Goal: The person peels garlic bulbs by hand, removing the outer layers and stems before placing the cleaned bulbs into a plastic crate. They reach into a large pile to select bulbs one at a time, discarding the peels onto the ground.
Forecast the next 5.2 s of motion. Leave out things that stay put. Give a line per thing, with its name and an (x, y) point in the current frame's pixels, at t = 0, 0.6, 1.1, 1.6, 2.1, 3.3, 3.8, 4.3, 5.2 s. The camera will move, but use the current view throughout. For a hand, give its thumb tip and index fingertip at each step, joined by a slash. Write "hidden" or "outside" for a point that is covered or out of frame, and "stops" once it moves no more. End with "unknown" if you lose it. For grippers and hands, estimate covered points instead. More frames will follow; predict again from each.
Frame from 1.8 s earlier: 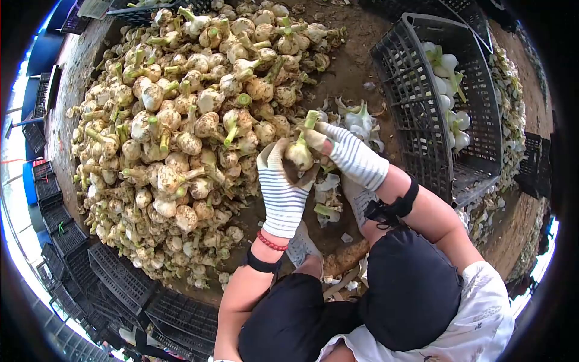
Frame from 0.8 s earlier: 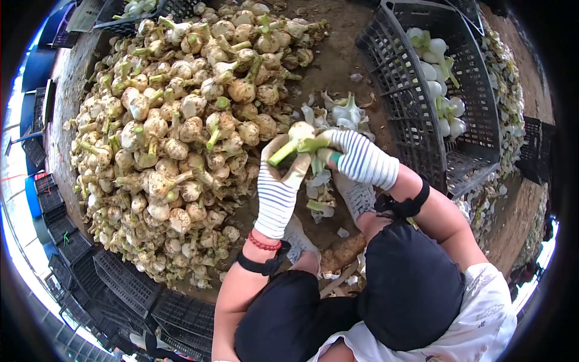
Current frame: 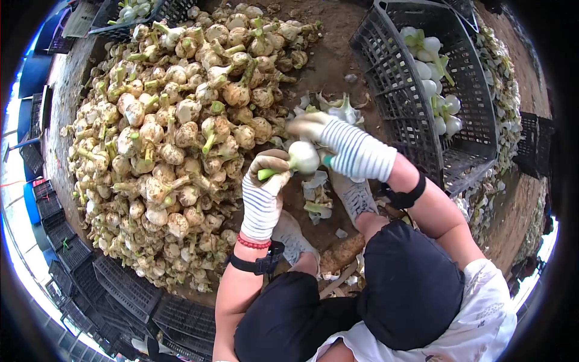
garlic bulb with thick green stem: (303, 157) (276, 166) (270, 181) (278, 181) (289, 193) (280, 185) (284, 192) (292, 187) (295, 183)
large garlic bulb with green stem: (262, 98) (262, 98) (279, 155) (286, 155) (282, 158) (282, 150) (291, 156) (294, 145) (297, 143)
left hand: (286, 175)/(282, 170) (244, 151)/(256, 144) (296, 172)/(264, 139) (303, 168)/(271, 142) (288, 170)/(271, 146) (264, 153)/(269, 143) (279, 167)/(275, 162) (298, 165)/(294, 157) (300, 165)/(294, 155)
right hand: (324, 149)/(292, 129) (266, 79)/(276, 86) (280, 147)/(284, 137) (296, 138)/(287, 130) (297, 145)/(290, 141) (308, 163)/(294, 158) (342, 114)/(338, 103) (312, 149)/(315, 138) (318, 145)/(321, 133)

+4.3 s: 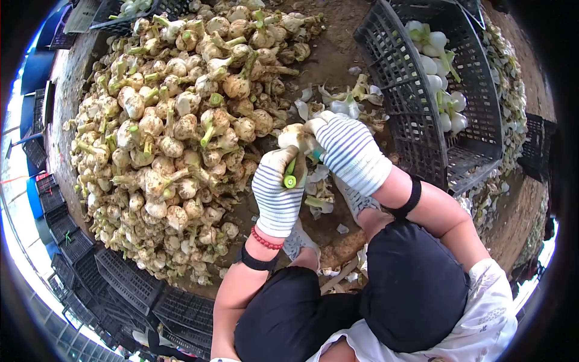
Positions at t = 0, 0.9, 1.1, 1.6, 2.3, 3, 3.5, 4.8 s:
garlic bulb with thick green stem: (290, 181) (293, 177) (276, 184) (287, 175) hidden hidden hidden hidden
small garlic bulb with short stem: (300, 52) (300, 52) (300, 52) (300, 52) (300, 52) (284, 136) (283, 145) (289, 150)
left hand: (298, 159)/(293, 150) (300, 158)/(293, 148) (289, 160)/(289, 150) (270, 141)/(281, 129) (275, 105)/(281, 89) (293, 147)/(268, 125) (288, 154)/(266, 136) (281, 158)/(271, 148)
right hand: (313, 142)/(315, 132) (319, 138)/(321, 126) (353, 111)/(353, 101) (323, 145)/(299, 114) (318, 66)/(321, 66) (294, 108)/(285, 117) (288, 134)/(282, 129) (332, 118)/(329, 98)

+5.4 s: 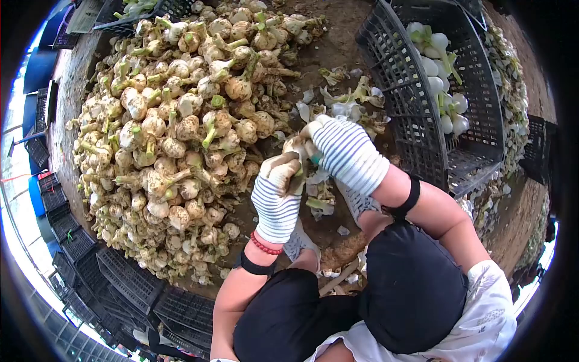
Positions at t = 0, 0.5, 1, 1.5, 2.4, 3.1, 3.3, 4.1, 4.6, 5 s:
small garlic bulb with short stem: (294, 148) (294, 145) (282, 162) (284, 154) (283, 164) (285, 178) (270, 167) (287, 183) stops
garlic bulb with slender stem: hidden (303, 31) (303, 33) (283, 105) (287, 145) (287, 146) (299, 133) (307, 149) (315, 137) (310, 148)
left hand: (298, 169)/(294, 164) (274, 152)/(268, 144) (274, 138)/(277, 129) (301, 146)/(265, 110) (313, 155)/(277, 128) (271, 125)/(300, 140) (263, 130)/(270, 139) (293, 161)/(289, 153) (304, 156)/(305, 146) (287, 160)/(280, 150)
right hand: (312, 141)/(311, 134) (311, 130)/(307, 124) (305, 28)/(321, 10) (317, 93)/(308, 85) (296, 130)/(292, 128) (324, 146)/(310, 136) (332, 132)/(320, 129) (364, 112)/(361, 96) (335, 115)/(336, 109) (352, 134)/(337, 115)

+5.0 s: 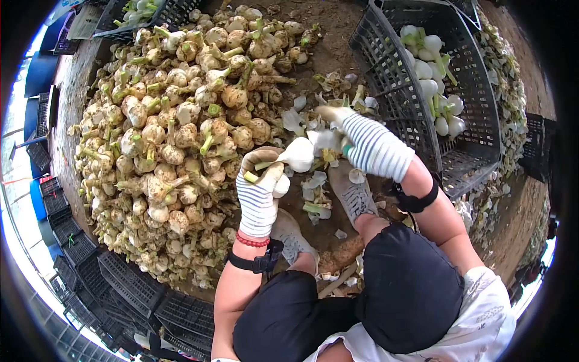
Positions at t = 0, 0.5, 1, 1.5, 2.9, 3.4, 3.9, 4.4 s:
small garlic bulb with short stem: (280, 186) (273, 165) (89, 28) hidden hidden hidden hidden hidden
garlic bulb with slender stem: (299, 155) (287, 138) (99, 10) hidden hidden hidden hidden hidden
garlic bulb with pale green stem: (298, 56) (298, 56) (298, 56) (298, 56) (277, 142) (299, 123) (282, 137) (292, 126)
left hand: (280, 166)/(274, 156) (256, 132)/(274, 124) (65, 38)/(97, 25) (295, 147)/(297, 135) (276, 148)/(265, 128) (289, 142)/(275, 130) (272, 149)/(265, 141) (281, 148)/(278, 136)
right hand: (343, 140)/(329, 121) (332, 169)/(322, 170) (322, 133)/(323, 131) (318, 95)/(319, 72) (299, 137)/(297, 132) (317, 146)/(307, 142) (329, 127)/(329, 107) (334, 104)/(334, 99)

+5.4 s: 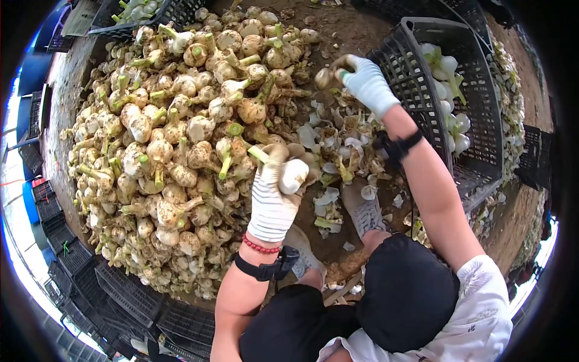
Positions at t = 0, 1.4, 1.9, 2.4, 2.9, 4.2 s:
garlic bulb with pale green stem: (293, 175) (300, 186) (296, 186) (290, 186) (309, 198) (245, 329)
small garlic bulb with ragged stem: (324, 78) (322, 184) (323, 187) (319, 184) (327, 178) (240, 350)
left hand: (274, 149)/(281, 145) (323, 182)/(298, 162) (329, 184)/(300, 163) (327, 185)/(295, 161) (300, 163)/(314, 159) (233, 333)/(239, 321)
right hand: (337, 72)/(335, 67) (316, 165)/(307, 157) (322, 165)/(311, 155) (327, 169)/(320, 157) (341, 167)/(330, 151) (398, 258)/(390, 238)

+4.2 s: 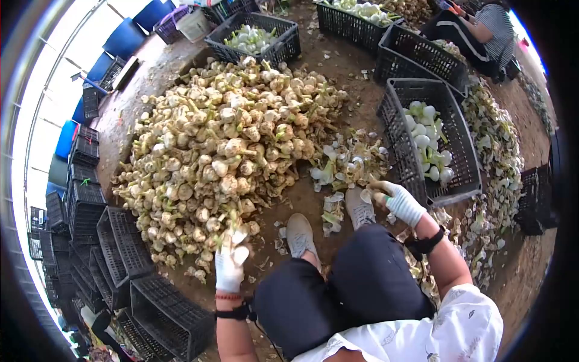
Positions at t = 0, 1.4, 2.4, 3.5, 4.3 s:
garlic bulb with pale green stem: (239, 255) outside (209, 300) (235, 264) (243, 280)
small garlic bulb with ragged stem: (237, 236) outside hidden hidden hidden
heap of garlic peels: (348, 163) hidden (343, 168) (346, 225) (332, 258)
left hand: (233, 238)/(242, 234) outside (188, 286)/(192, 278) (220, 247)/(226, 242) (229, 262)/(237, 247)
right hand: (375, 197)/(370, 188) (381, 171)/(370, 159) (321, 165)/(331, 143) (332, 230)/(329, 225) (255, 197)/(251, 192)

